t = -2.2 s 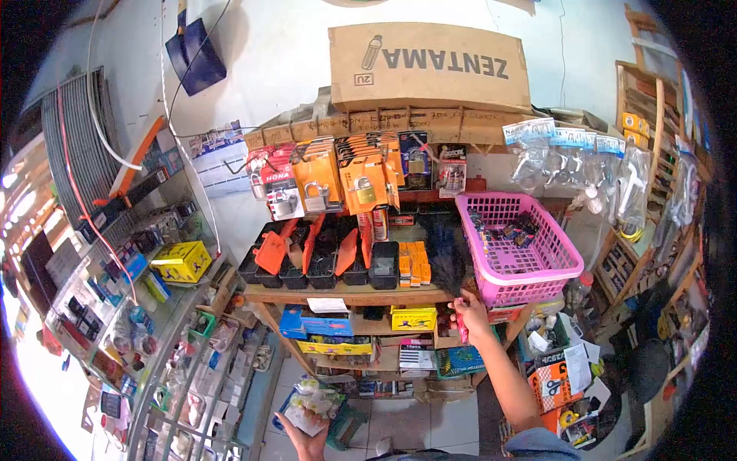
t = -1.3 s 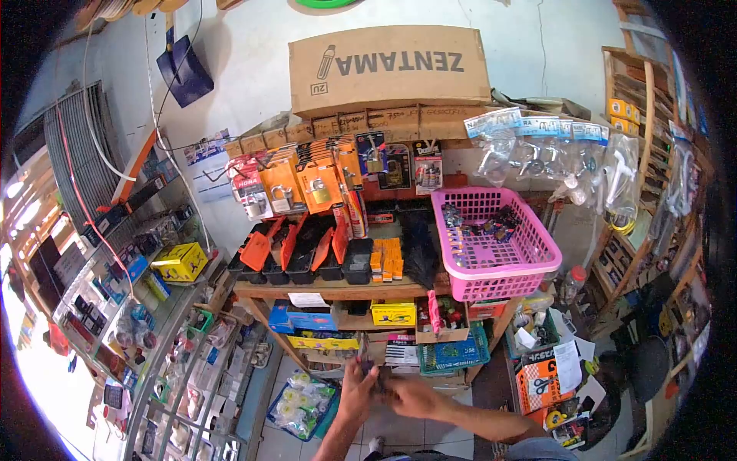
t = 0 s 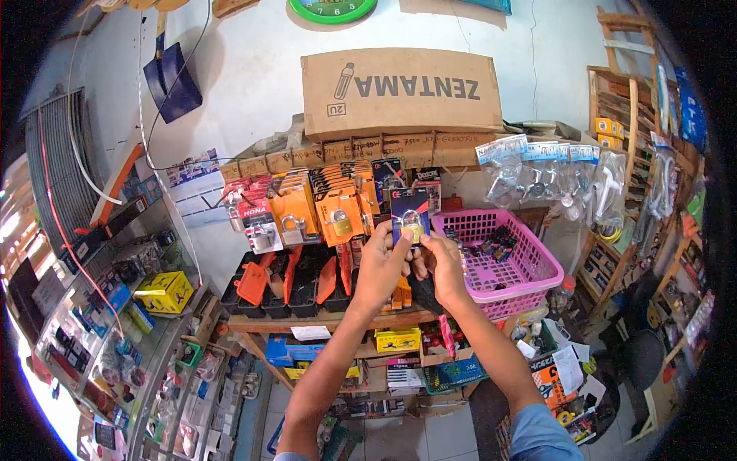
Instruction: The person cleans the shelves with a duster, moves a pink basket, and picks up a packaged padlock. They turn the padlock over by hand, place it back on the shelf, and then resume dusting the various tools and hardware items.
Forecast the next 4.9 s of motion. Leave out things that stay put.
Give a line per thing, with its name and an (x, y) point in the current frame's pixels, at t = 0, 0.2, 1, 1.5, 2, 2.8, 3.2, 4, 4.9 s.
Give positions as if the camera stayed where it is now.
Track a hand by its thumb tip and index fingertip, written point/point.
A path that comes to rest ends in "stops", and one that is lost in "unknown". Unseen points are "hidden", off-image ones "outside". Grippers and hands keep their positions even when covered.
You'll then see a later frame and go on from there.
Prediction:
black feather duster with pink handle: (427, 295) (427, 295) (427, 295) (427, 295) (427, 295) (427, 295) (427, 295) (425, 280) (377, 372)
brass padlock on blue card: (410, 216) (405, 211) (389, 184) stops
brass padlock on blue card: hidden hidden (493, 281) (493, 291) (498, 280) (481, 311) (420, 423) (389, 425) (337, 382)
right hand: (427, 233)/(415, 246) (414, 224)/(405, 241) (421, 239)/(436, 253) (497, 305)/(489, 293) (496, 304)/(495, 297) (489, 306)/(478, 298) (414, 415)/(405, 408) (439, 331)/(440, 309) (410, 426)/(413, 427)

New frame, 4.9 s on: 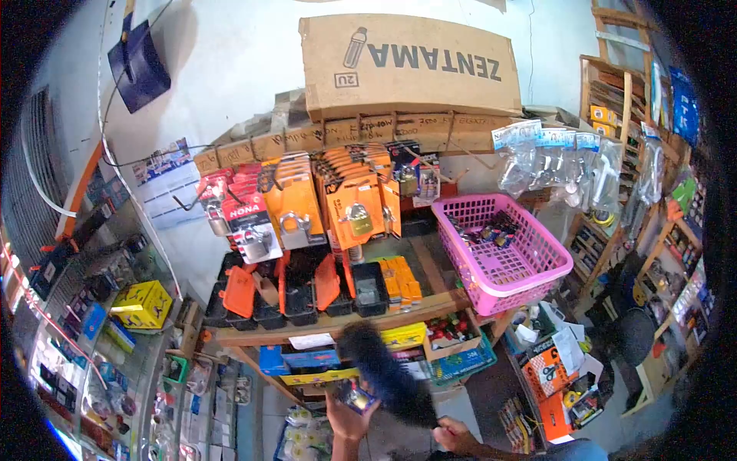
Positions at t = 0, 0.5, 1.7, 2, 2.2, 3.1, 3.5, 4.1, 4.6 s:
black feather duster with pink handle: (389, 376) (405, 398) (443, 397) (448, 382) (446, 377) (443, 396) (442, 387) (442, 373) (437, 380)
brass padlock on blue card: (357, 398) hidden (455, 356) (452, 377) (459, 378) hidden hidden hidden hidden
left hand: (327, 391)/(351, 380) (365, 379)/(382, 358) (415, 366)/(429, 344) (404, 365)/(423, 345) (414, 368)/(432, 348) (424, 374)/(446, 353) (433, 369)/(452, 351) (435, 365)/(452, 348) (428, 361)/(444, 344)
right hand: (437, 429)/(439, 429) (471, 425)/(461, 413) (513, 411)/(504, 405) (513, 410)/(508, 410) (511, 411)/(510, 414) (511, 415)/(504, 416) (511, 410)/(507, 415) (503, 410)/(501, 416) (501, 413)/(497, 416)

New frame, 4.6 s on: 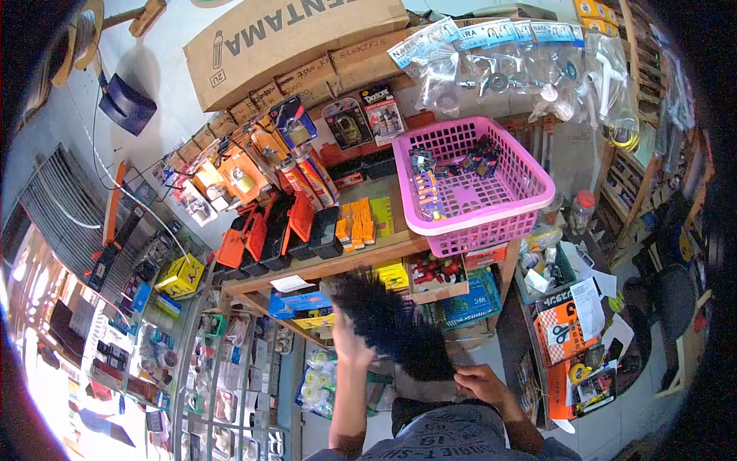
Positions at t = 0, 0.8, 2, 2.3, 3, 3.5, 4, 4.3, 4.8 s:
black feather duster with pink handle: (391, 326) (385, 342) (398, 346) (396, 337) (395, 339) (393, 335) (390, 349) (426, 302) (384, 347)
brass padlock on blue card: hidden hidden (334, 310) hidden hidden hidden hidden (359, 331) hidden
left hand: (338, 302)/(365, 287) (332, 302)/(360, 283) (321, 310)/(336, 292) (326, 313)/(345, 296) (323, 314)/(345, 297) (327, 316)/(351, 299) (328, 320)/(349, 304) (340, 323)/(356, 320) (323, 324)/(344, 301)
right hand: (457, 378)/(456, 380) (457, 384)/(454, 382) (468, 385)/(466, 380) (465, 384)/(464, 380) (463, 383)/(461, 379) (465, 384)/(463, 379) (463, 386)/(462, 382) (475, 378)/(474, 381) (450, 392)/(448, 386)

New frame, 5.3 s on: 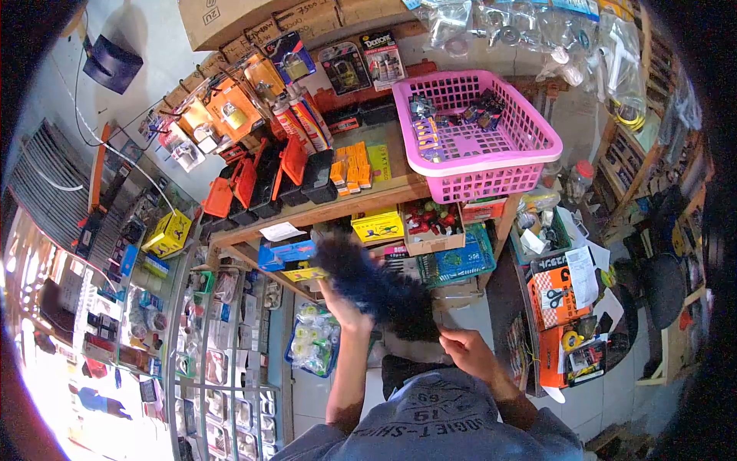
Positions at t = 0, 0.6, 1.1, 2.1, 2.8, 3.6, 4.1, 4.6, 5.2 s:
black feather duster with pink handle: (378, 288) (363, 303) (369, 323) (360, 302) (368, 283) (392, 169) (395, 157) stops
brass padlock on blue card: hidden (353, 273) (341, 278) (316, 304) (325, 284) (336, 276) (339, 279) (291, 103) (290, 85)
left hand: (325, 275)/(350, 252) (331, 282)/(356, 259) (309, 282)/(331, 260) (290, 291)/(307, 268) (300, 271)/(323, 246) (316, 271)/(329, 256) (321, 267)/(327, 261) (275, 129)/(267, 105) (287, 112)/(282, 98)
right hand: (440, 346)/(437, 338) (430, 343)/(428, 337) (443, 354)/(440, 349) (426, 350)/(432, 360) (429, 339)/(434, 351) (399, 198)/(402, 187) (394, 261)/(405, 230) (296, 131)/(297, 144) (294, 95)/(298, 113)

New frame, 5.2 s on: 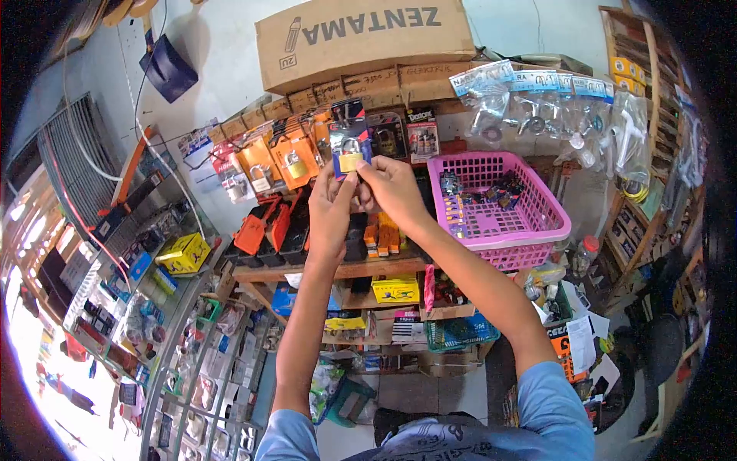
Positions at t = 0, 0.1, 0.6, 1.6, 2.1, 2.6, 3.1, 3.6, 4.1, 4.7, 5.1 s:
black feather duster with pink handle: (428, 259) (428, 259) (428, 259) (428, 259) (428, 259) (428, 259) (428, 259) (428, 259) (428, 259) (428, 259) (400, 210)
brass padlock on blue card: (350, 149) (350, 136) (352, 124) stops
brass padlock on blue card: hidden hidden hidden (498, 192) (504, 199) (477, 203) (416, 303) (371, 358) (380, 360) (377, 362) (352, 364)
left hand: (354, 177)/(347, 161) (359, 184)/(342, 168) (370, 345)/(373, 338) (354, 405)/(352, 403) (353, 402)/(353, 401) (359, 424)/(361, 424) (370, 341)/(386, 337) (358, 335)/(388, 357) (371, 341)/(390, 345) (365, 340)/(389, 353) (332, 344)/(363, 353)
right hand: (361, 163)/(360, 179) (358, 153)/(358, 169) (383, 162)/(393, 172) (501, 203)/(498, 190) (497, 193)/(500, 183) (487, 193)/(490, 187) (422, 294)/(421, 289) (373, 345)/(372, 342) (379, 341)/(379, 336) (419, 297)/(422, 292) (428, 268)/(421, 272)

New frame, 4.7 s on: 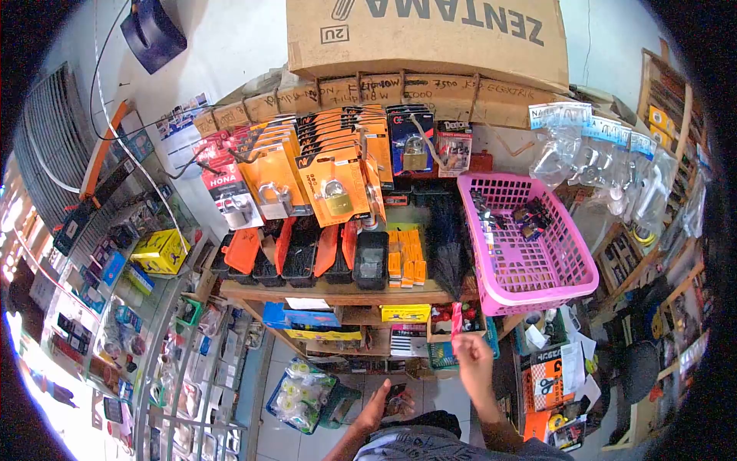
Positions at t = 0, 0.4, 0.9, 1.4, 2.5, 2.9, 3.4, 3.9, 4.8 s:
black feather duster with pink handle: (448, 254) (447, 253) (437, 311) (323, 408) (330, 448) (391, 453) (386, 457) (345, 422) (340, 344)
brass padlock on blue card: (397, 401) (369, 403) (329, 420) (271, 404) (324, 446) (346, 459) (317, 437) (293, 414) hidden
left hand: (384, 380)/(407, 389) (348, 383)/(381, 390) (300, 411)/(331, 407) (255, 397)/(280, 387) (270, 436)/(286, 423) (328, 448)/(350, 434) (324, 440)/(345, 426) (282, 407)/(301, 391) (267, 315)/(295, 301)
right hand: (453, 346)/(454, 338) (459, 309)/(449, 310) (427, 382)/(427, 391) (372, 444)/(380, 454) outside/(382, 454) outside outside/(442, 457) (406, 440)/(402, 436) (394, 391)/(391, 385)

